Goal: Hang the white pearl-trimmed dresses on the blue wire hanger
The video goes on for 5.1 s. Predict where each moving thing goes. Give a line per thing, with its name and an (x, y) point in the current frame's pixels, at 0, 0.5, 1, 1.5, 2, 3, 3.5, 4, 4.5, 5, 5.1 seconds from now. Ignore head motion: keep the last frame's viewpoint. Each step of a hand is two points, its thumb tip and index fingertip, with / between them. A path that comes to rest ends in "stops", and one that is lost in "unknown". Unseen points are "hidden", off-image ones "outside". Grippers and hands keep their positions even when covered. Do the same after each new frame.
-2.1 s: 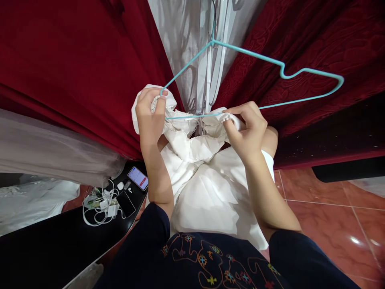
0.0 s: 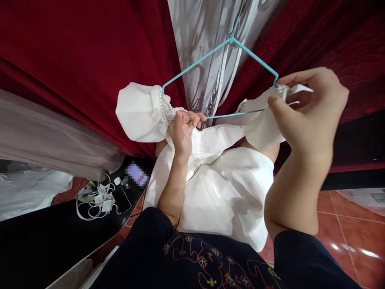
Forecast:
blue wire hanger: (229, 82) (227, 82) (226, 82) (226, 83) (224, 82) (223, 82) (220, 81) (225, 81) (232, 81) (233, 84) (231, 84)
left hand: (173, 105)/(183, 126) (176, 104)/(184, 126) (200, 123)/(204, 127) (167, 97)/(163, 88) (122, 101)/(122, 103) (192, 115)/(187, 117) (186, 112)/(178, 117) (193, 115)/(184, 118) (195, 122)/(189, 119) (142, 117)/(138, 114) (132, 113)/(125, 110)
right hand: (271, 99)/(279, 84) (218, 121)/(216, 117) (222, 117)/(216, 117) (223, 116)/(217, 117) (221, 117)/(214, 118) (247, 110)/(259, 92) (300, 83)/(297, 78) (261, 121)/(259, 117) (230, 120)/(224, 115) (235, 120)/(227, 114) (235, 120)/(227, 114)

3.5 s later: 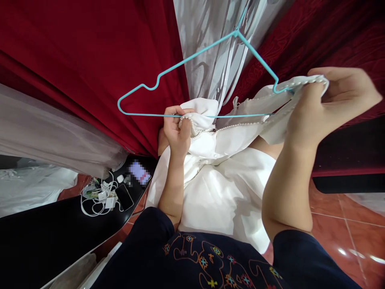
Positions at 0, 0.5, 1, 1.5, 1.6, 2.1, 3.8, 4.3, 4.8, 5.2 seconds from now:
blue wire hanger: (226, 79) (231, 79) (239, 79) (239, 82) (237, 82) (241, 81) (236, 80) (232, 81) (232, 80) (229, 79)
left hand: (190, 111)/(181, 116) (197, 114)/(187, 116) (199, 121)/(192, 118) (146, 116)/(141, 113) (135, 112)/(129, 109) (163, 94)/(163, 89) (182, 110)/(185, 121) stops
right hand: (311, 81)/(308, 76) (267, 121)/(266, 116) (235, 120)/(229, 114) (240, 120)/(232, 113) stops

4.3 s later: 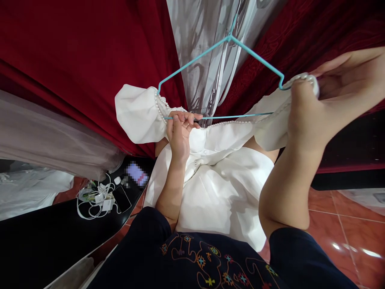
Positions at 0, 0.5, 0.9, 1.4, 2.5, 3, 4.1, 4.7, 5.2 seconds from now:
left hand: (177, 112)/(181, 122) (177, 112)/(182, 121) (175, 113)/(181, 121) (176, 109)/(182, 121) (170, 101)/(163, 89) (123, 98)/(123, 95) (188, 116)/(185, 119) (181, 116)/(178, 120) (184, 114)/(180, 118)
right hand: (294, 78)/(305, 80) (263, 102)/(281, 81) (259, 106)/(269, 85) (224, 118)/(224, 108) (219, 118)/(215, 119) (221, 117)/(217, 120) (249, 107)/(249, 100) (289, 84)/(289, 75) (295, 112)/(309, 112)

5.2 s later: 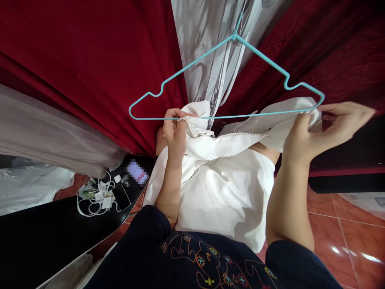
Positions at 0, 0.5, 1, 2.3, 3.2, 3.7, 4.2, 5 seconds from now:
blue wire hanger: (230, 82) (232, 81) (244, 82) (246, 82) (241, 82) (231, 82) (230, 82) (223, 81)
left hand: (185, 113)/(182, 117) (186, 115)/(182, 117) (182, 129)/(183, 124) (177, 99)/(173, 91) (181, 110)/(187, 120) (173, 106)/(182, 121) (174, 107)/(182, 121) (201, 121)/(203, 121)
right hand: (297, 114)/(311, 114) (230, 128)/(229, 114) (235, 120)/(232, 118) (232, 121)/(230, 120) (259, 125)/(278, 113) unknown

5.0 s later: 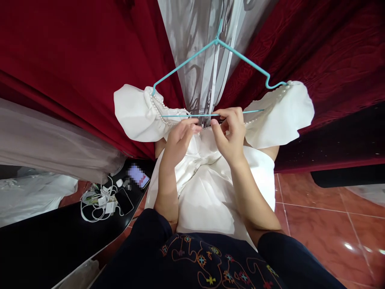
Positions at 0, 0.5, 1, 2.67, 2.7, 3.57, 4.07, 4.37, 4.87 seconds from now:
blue wire hanger: (214, 82) (214, 81) (221, 81) (208, 84) (207, 84) (212, 82) (218, 82) (234, 81) (237, 82)
left hand: (195, 123)/(198, 122) (174, 111)/(161, 100) (134, 93)/(137, 89) (180, 116)/(188, 120) (180, 116)/(187, 120) (183, 115)/(188, 120) (188, 117)/(193, 119) (184, 123)/(180, 122) (138, 115)/(135, 117)
right hand: (214, 121)/(212, 116) (215, 121)/(212, 117) (224, 119)/(219, 116) unknown

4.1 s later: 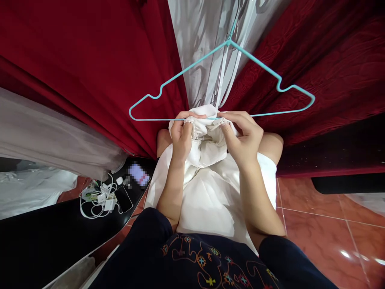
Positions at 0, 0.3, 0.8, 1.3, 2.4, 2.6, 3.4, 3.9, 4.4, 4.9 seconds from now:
blue wire hanger: (226, 83) (242, 83) (244, 83) (245, 83) (244, 82) (240, 82) (230, 83) (227, 83) stops
left hand: (194, 117)/(198, 120) (189, 123)/(185, 122) (143, 113)/(140, 114) (163, 98)/(165, 92) (192, 114)/(200, 114) (190, 112)/(195, 119) (183, 113)/(190, 120) stops
right hand: (222, 122)/(218, 116) (234, 118)/(232, 117) (235, 118)/(234, 118) (234, 121)/(232, 118) (230, 123)/(229, 116) (235, 127)/(238, 115) (328, 98)/(348, 105) (282, 81)/(295, 84) (267, 101)/(272, 88) (260, 110)/(266, 91)

